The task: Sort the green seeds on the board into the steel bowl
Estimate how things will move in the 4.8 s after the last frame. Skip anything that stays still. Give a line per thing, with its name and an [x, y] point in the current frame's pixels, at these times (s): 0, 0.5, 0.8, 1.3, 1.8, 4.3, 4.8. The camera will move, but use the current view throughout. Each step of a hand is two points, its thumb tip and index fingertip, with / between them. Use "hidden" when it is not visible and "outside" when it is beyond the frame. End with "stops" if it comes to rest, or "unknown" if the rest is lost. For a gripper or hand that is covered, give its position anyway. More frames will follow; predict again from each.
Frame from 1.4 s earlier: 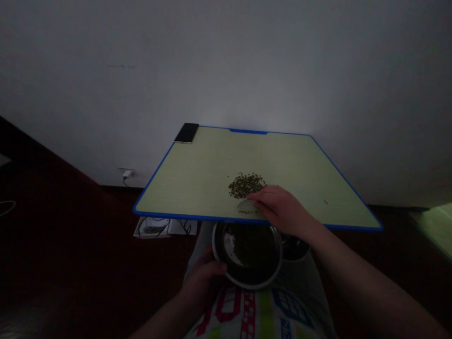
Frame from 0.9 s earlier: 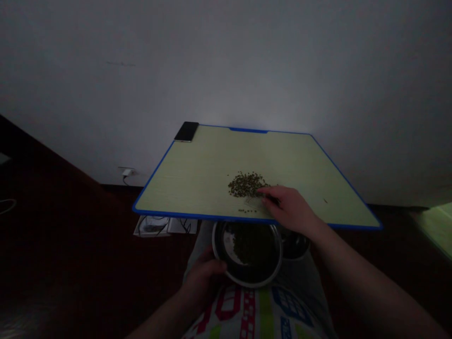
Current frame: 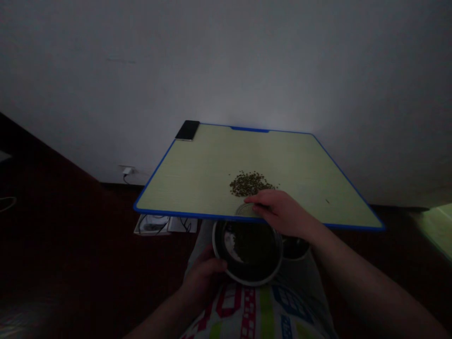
steel bowl with green seeds: [248, 247] [246, 247] [246, 247] [248, 248] [250, 248] [234, 230] [234, 230]
nearly empty steel bowl: [293, 245] [293, 245] [293, 245] [293, 245] [293, 245] [288, 236] [287, 239]
clear plastic scraper: [247, 210] [254, 218] [263, 210] [292, 192] [304, 189] [302, 196] [303, 199]
left hand: [227, 266]/[231, 232] [228, 266]/[231, 231] [227, 267]/[230, 231] [228, 268]/[232, 232] [227, 266]/[231, 233] [273, 250]/[270, 249] [269, 239]/[268, 234]
right hand: [255, 205]/[242, 203] [267, 216]/[252, 212] [274, 208]/[261, 203] [302, 194]/[296, 187] [309, 191]/[304, 184] [309, 196]/[301, 189] [308, 196]/[299, 190]

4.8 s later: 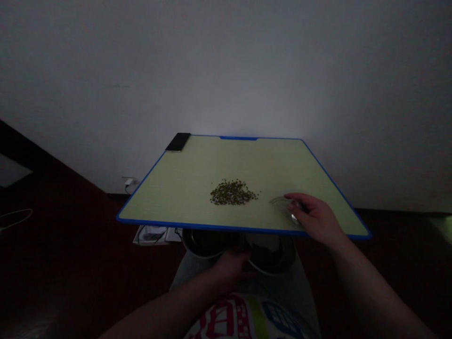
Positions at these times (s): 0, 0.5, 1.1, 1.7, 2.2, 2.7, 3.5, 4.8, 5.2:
nearly empty steel bowl: [269, 250] [249, 264] stops
clear plastic scraper: [285, 207] [270, 197] [268, 197] [266, 196] [266, 196] [263, 195] [264, 194] [264, 196] [263, 198]
left hand: [253, 249]/[254, 244] [234, 275]/[238, 269] [234, 275]/[238, 271] [237, 277]/[240, 272] [236, 277]/[239, 273] [238, 275]/[239, 275] [236, 276]/[237, 273] stops
right hand: [289, 204]/[282, 198] [277, 195]/[270, 191] [274, 197]/[267, 191] [273, 196]/[266, 189] [271, 197]/[263, 190] [270, 194]/[261, 189] [270, 194]/[263, 188] [270, 196]/[262, 190] [268, 198]/[259, 192]

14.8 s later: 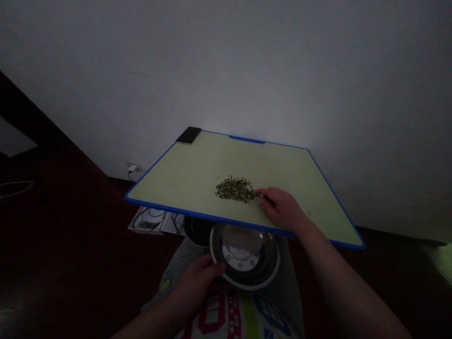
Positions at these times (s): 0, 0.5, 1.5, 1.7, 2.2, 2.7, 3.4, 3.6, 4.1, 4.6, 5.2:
clear plastic scraper: [257, 199] [256, 197] [255, 195] [255, 196] [254, 196] [251, 195] [247, 194] [248, 195] [246, 197] [247, 199] [268, 203]
right hand: [262, 199]/[253, 194] [262, 197]/[253, 191] [261, 195]/[253, 190] [260, 196]/[253, 191] [259, 196]/[251, 192] [256, 196]/[248, 191] [254, 196]/[246, 191] [254, 197]/[246, 192] [252, 198]/[243, 192] [253, 200]/[243, 196] [274, 203]/[267, 199]

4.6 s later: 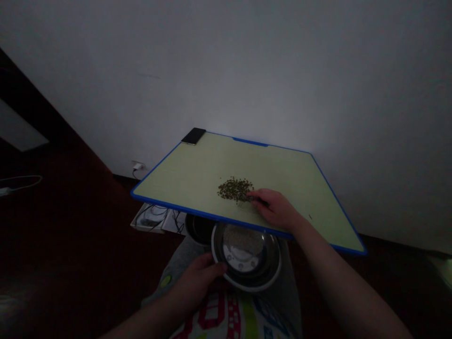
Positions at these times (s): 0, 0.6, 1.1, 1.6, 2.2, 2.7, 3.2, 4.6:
nearly empty steel bowl: [246, 252] [245, 251] [241, 251] [242, 251] [243, 252] [244, 252] hidden [274, 250]
clear plastic scraper: [249, 201] [270, 205] [242, 207] [240, 221] [288, 207] [306, 215] [301, 215] [299, 216]
right hand: [255, 201]/[245, 197] [275, 206]/[269, 201] [247, 206]/[239, 201] [246, 219]/[238, 217] [294, 206]/[287, 201] [309, 209]/[304, 205] [303, 209]/[297, 204] [301, 210]/[295, 205]

